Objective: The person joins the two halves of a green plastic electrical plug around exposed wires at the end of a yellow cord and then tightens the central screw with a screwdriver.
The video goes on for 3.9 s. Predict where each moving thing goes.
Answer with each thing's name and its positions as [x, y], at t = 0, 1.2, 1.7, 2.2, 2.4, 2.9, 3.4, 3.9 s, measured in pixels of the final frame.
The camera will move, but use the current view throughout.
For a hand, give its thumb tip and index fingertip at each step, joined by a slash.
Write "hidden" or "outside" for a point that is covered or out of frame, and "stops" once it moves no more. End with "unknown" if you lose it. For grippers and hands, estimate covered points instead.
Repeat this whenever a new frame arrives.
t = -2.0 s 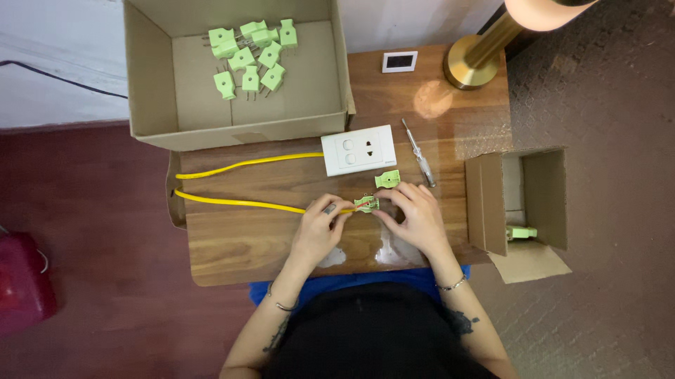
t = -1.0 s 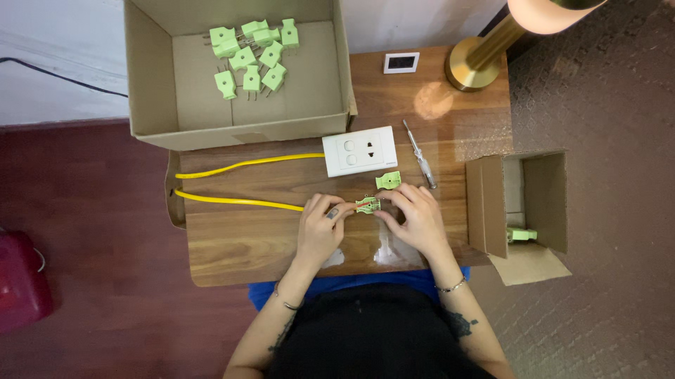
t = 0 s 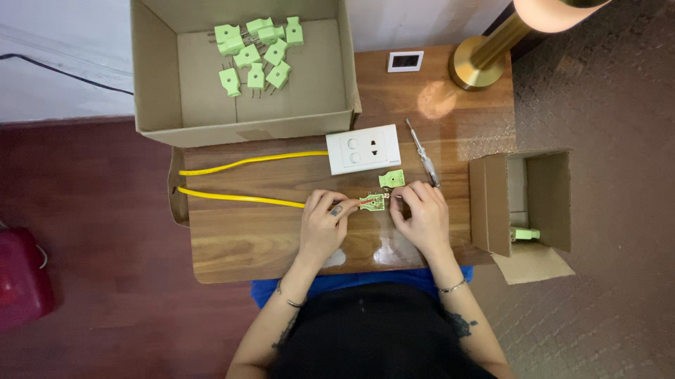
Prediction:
right hand: [394, 201]/[394, 199] [387, 206]/[384, 208] [387, 207]/[384, 206] [393, 194]/[396, 194] [394, 194]/[396, 193] [397, 195]/[396, 194] [391, 196]/[389, 199] [390, 198]/[387, 201]

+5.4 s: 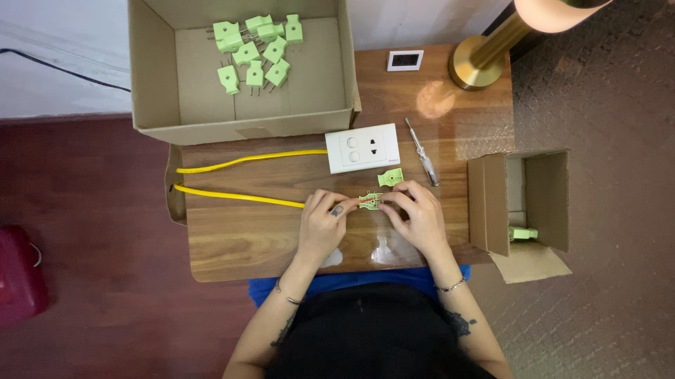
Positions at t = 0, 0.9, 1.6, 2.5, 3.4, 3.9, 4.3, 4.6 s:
green plug cover half: [390, 178] [389, 177] [393, 179] [392, 181] [372, 203] [372, 202] [372, 207] [372, 208]
left hand: [355, 205]/[359, 203] [355, 203]/[357, 202] [354, 204]/[356, 203] [351, 205]/[357, 205] [353, 204]/[357, 205] [355, 206]/[357, 205] [366, 214]/[364, 198] [371, 214]/[366, 203]
right hand: [380, 203]/[382, 199] [409, 189]/[390, 178] [402, 185]/[396, 176] [394, 188]/[399, 172] [374, 211]/[376, 193] [375, 210]/[375, 194] [375, 216]/[376, 202] [376, 215]/[376, 205]

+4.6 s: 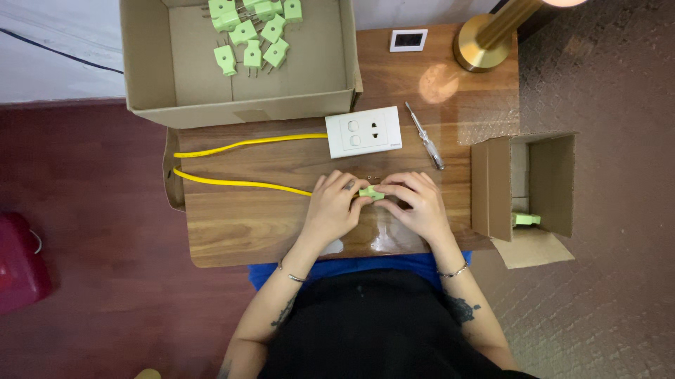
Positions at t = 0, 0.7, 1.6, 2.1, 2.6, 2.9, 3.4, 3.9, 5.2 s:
left hand: [371, 199]/[367, 188] [366, 193]/[369, 192] [369, 197]/[370, 196] [365, 180]/[370, 179] [364, 178]/[362, 176] [370, 193]/[371, 189] [373, 194]/[374, 190] [373, 194]/[373, 189] [368, 199]/[370, 193]

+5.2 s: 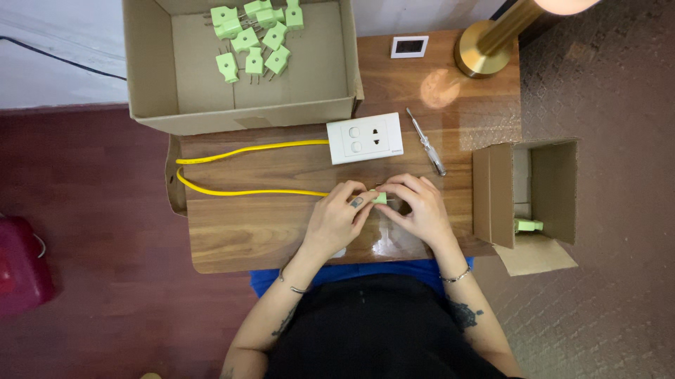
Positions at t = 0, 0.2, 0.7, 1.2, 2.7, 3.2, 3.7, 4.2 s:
green plug half with metal prongs: [381, 200] [381, 199] [380, 202] [382, 204] [370, 175] stops
green plug cover half: [380, 198] [380, 197] [377, 199] [381, 201] [370, 175] stops
left hand: [370, 206]/[372, 199] [369, 205]/[373, 200] [364, 206]/[374, 204] [365, 209]/[377, 200] [366, 185]/[367, 175] stops
right hand: [377, 205]/[378, 190] [377, 205]/[379, 190] [378, 209]/[379, 193] [378, 211]/[380, 195] [380, 186]/[380, 183] [379, 184]/[380, 184] [382, 180]/[379, 182] [377, 181]/[376, 182]

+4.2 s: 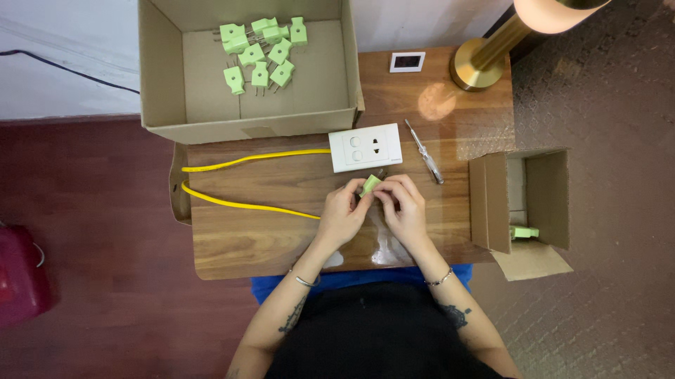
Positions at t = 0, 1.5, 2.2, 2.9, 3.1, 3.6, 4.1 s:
clear-handled screwdriver: [424, 153] [424, 153] [441, 177] [409, 208] [406, 207] stops
right hand: [377, 190]/[376, 191] [413, 176]/[414, 169] [442, 184]/[449, 180] [412, 217]/[414, 211] [410, 216]/[412, 210] [407, 212]/[410, 200] [407, 215]/[413, 204]

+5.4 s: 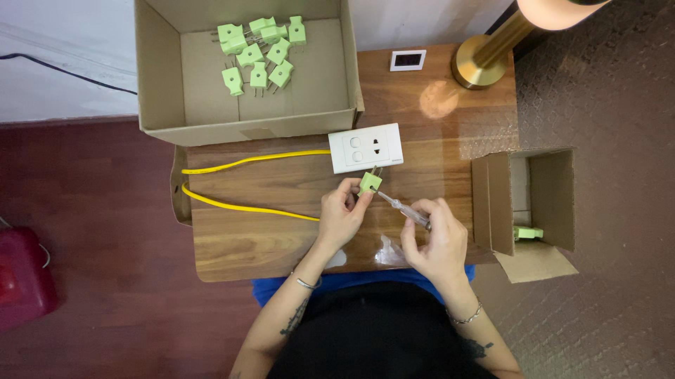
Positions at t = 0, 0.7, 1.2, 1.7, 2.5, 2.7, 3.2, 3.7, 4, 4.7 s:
right hand: [409, 219]/[412, 208] [408, 221]/[413, 208] [411, 216]/[410, 205] [407, 217]/[410, 214] [407, 218]/[410, 212] [404, 217]/[410, 214] [398, 210]/[417, 219] [399, 216]/[404, 213] [398, 213]/[407, 211] [400, 209]/[411, 211]

